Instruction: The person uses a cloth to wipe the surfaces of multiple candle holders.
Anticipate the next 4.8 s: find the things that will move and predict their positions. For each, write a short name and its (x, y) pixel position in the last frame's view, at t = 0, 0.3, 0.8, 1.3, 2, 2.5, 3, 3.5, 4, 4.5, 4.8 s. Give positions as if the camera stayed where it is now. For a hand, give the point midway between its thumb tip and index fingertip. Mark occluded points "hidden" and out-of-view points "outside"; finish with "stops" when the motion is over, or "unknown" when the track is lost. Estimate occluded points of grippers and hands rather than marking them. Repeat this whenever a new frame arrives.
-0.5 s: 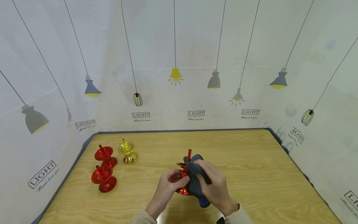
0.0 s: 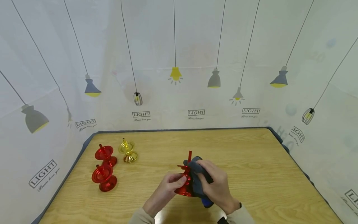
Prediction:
red metallic candle holder: (186, 177) (185, 176) (182, 175) (178, 166) (183, 173) (183, 170) (184, 173) (183, 172) (183, 173) (183, 171) (181, 171)
dark gray and blue cloth: (199, 179) (197, 178) (201, 178) (194, 187) (197, 189) (195, 189) stops
left hand: (190, 173) (190, 174) (185, 169) (182, 163) (184, 168) stops

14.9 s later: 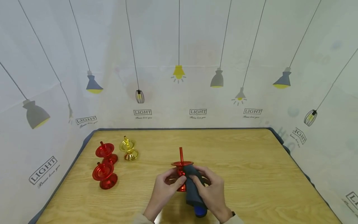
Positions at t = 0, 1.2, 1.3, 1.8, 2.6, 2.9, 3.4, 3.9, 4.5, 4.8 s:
red metallic candle holder: (181, 173) (195, 155) (198, 152) (200, 146) stops
red metallic candle holder: (105, 175) (105, 175) (105, 175) (105, 175) (105, 175) (105, 175) (104, 175) (137, 165) (193, 173) (195, 176)
dark gray and blue cloth: (194, 190) (237, 188) (240, 192) (238, 200) (228, 202) (225, 202) (223, 203) (217, 195) (211, 182) (210, 187)
left hand: (185, 169) (196, 151) (197, 149) (199, 145) (156, 140) (120, 154) (106, 170) (144, 161) (195, 171) (198, 174)
right hand: (190, 168) (236, 166) (236, 169) (231, 178) (217, 183) (215, 184) (214, 184) (213, 173) (215, 161) (211, 167)

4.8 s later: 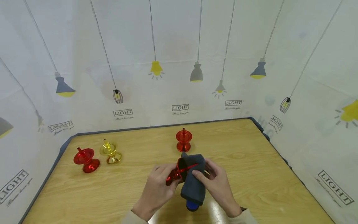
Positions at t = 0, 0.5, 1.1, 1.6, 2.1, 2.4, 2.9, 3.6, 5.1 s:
red metallic candle holder: (178, 173) (175, 183) (167, 192) (172, 176) (169, 181) (169, 180) (167, 175) (169, 177) (166, 179)
dark gray and blue cloth: (194, 182) (194, 188) (188, 190) (188, 184) stops
left hand: (181, 171) (184, 179) (174, 179) (176, 174) (172, 176) (172, 174) (172, 173) (171, 172) (172, 176)
right hand: (193, 162) (188, 168) (181, 170) (187, 161) (182, 164) stops

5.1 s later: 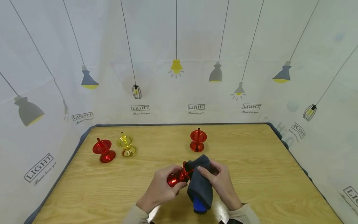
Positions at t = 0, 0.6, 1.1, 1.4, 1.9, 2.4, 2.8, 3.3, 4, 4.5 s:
red metallic candle holder: (181, 177) (183, 181) (184, 176) (183, 181) (185, 179) (184, 181) (185, 186) (186, 175) (185, 185) (186, 176)
dark gray and blue cloth: (200, 184) (203, 186) (201, 183) (203, 187) (204, 185) (204, 187) (206, 190) (204, 184) (204, 188) (202, 184)
right hand: (197, 162) (197, 164) (199, 161) (198, 166) (200, 164) (200, 167) (200, 169) (202, 162) (200, 169) (201, 162)

